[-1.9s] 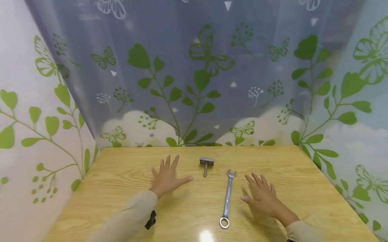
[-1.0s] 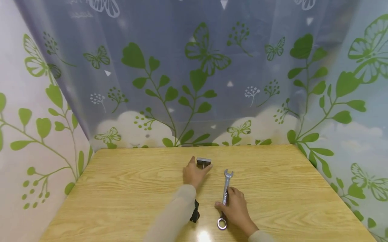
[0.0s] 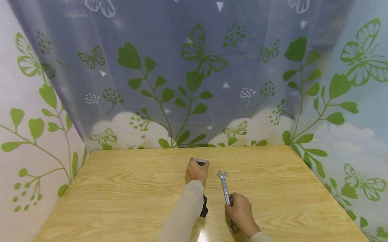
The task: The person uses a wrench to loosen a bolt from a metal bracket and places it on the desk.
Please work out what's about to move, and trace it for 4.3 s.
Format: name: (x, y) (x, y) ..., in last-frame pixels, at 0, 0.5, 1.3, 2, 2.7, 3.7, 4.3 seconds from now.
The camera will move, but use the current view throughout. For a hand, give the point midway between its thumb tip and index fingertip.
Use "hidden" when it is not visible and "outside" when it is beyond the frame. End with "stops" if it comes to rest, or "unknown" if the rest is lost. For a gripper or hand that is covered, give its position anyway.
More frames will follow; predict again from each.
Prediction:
gray metal bracket with bolt: (200, 162) (199, 162) (187, 158) (187, 167) (184, 172) stops
silver combination wrench: (227, 199) (230, 198) (232, 189) (226, 187) (212, 191) (208, 195) (208, 195)
left hand: (201, 158) (200, 159) (192, 156) (187, 162) (186, 168) stops
right hand: (227, 198) (230, 198) (231, 192) (224, 189) (210, 192) (206, 195) (206, 196)

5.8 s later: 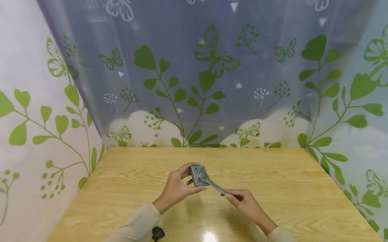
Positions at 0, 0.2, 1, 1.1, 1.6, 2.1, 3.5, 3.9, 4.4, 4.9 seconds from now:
gray metal bracket with bolt: (199, 175) (202, 181) (210, 199) (209, 197) (199, 182) (196, 179) (197, 179) (201, 186) (206, 197) (200, 191)
silver combination wrench: (225, 193) (228, 187) (228, 182) (230, 181) (237, 184) (226, 196) (222, 197) (227, 182) (222, 173) (237, 173)
left hand: (202, 173) (205, 178) (212, 194) (210, 193) (200, 178) (199, 175) (199, 176) (203, 183) (207, 193) (201, 187)
right hand: (221, 191) (224, 184) (227, 176) (230, 177) (236, 181) (225, 194) (221, 195) (224, 179) (220, 169) (234, 170)

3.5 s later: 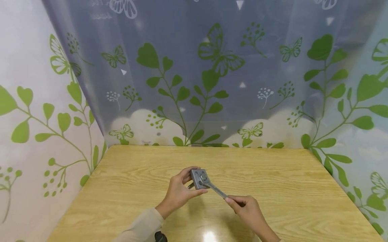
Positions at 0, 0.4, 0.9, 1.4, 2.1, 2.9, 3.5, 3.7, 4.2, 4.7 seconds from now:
gray metal bracket with bolt: (199, 179) (204, 186) (209, 197) (203, 191) (195, 177) (193, 176) (194, 176) (196, 176) (197, 176) (202, 182)
silver combination wrench: (225, 197) (230, 182) (225, 173) (240, 174) (228, 189) (215, 196) (213, 199) (212, 200) (216, 197) (227, 186)
left hand: (202, 176) (205, 183) (210, 193) (204, 187) (198, 173) (198, 172) (199, 173) (199, 174) (200, 174) (203, 179)
right hand: (223, 195) (227, 179) (223, 169) (237, 170) (226, 186) (213, 194) (211, 198) (211, 198) (214, 195) (224, 183)

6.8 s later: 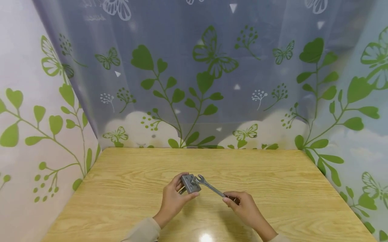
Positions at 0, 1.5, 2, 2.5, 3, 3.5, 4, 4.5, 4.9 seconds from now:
gray metal bracket with bolt: (190, 184) (189, 182) (190, 184) (194, 189) (199, 200) (201, 203) (195, 193) (187, 184) (187, 183)
silver combination wrench: (222, 195) (206, 207) (212, 205) (219, 193) (217, 180) (216, 177) (228, 176) (226, 183) (215, 193)
left hand: (194, 180) (192, 179) (193, 180) (194, 186) (200, 195) (203, 198) (196, 190) (189, 179) (190, 178)
right hand: (221, 193) (203, 204) (209, 202) (216, 190) (214, 178) (214, 176) (224, 174) (223, 181) (213, 190)

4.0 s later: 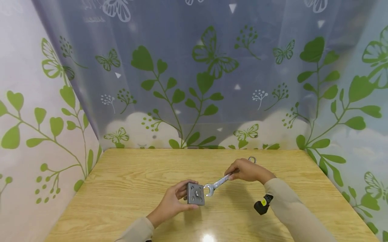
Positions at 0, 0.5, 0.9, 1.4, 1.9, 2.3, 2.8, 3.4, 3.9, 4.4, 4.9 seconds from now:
gray metal bracket with bolt: (195, 194) (188, 184) (187, 183) (186, 183) (187, 183) (190, 185) (198, 194) (205, 205) (197, 199) (191, 188) (189, 186)
silver combination wrench: (229, 176) (227, 184) (216, 193) (210, 199) (209, 198) (215, 197) (218, 183) (218, 179) (227, 184) (224, 188) (214, 196)
left hand: (197, 190) (190, 180) (190, 178) (189, 179) (189, 178) (192, 181) (198, 189) (206, 199) (199, 194) (193, 183) (192, 182)
right hand: (225, 175) (223, 182) (214, 190) (207, 197) (207, 195) (212, 193) (216, 181) (215, 178) (224, 181) (221, 185) (212, 193)

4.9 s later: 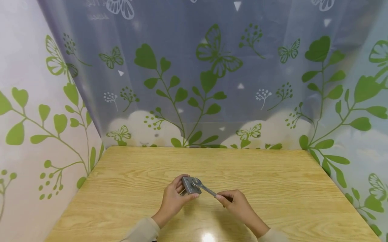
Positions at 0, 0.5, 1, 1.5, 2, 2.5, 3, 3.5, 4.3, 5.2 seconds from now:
gray metal bracket with bolt: (191, 186) (189, 183) (190, 184) (192, 183) (197, 191) (202, 201) (203, 205) (196, 199) (193, 197) (192, 194)
silver combination wrench: (216, 195) (208, 200) (205, 203) (210, 200) (220, 189) (219, 176) (221, 179) (238, 183) (255, 203) (257, 202)
left hand: (194, 181) (193, 180) (194, 180) (195, 180) (199, 187) (204, 197) (205, 200) (198, 195) (196, 193) (195, 190)
right hand: (214, 193) (206, 199) (203, 201) (207, 198) (216, 186) (215, 178) (217, 181) (229, 182) (248, 196) (249, 197)

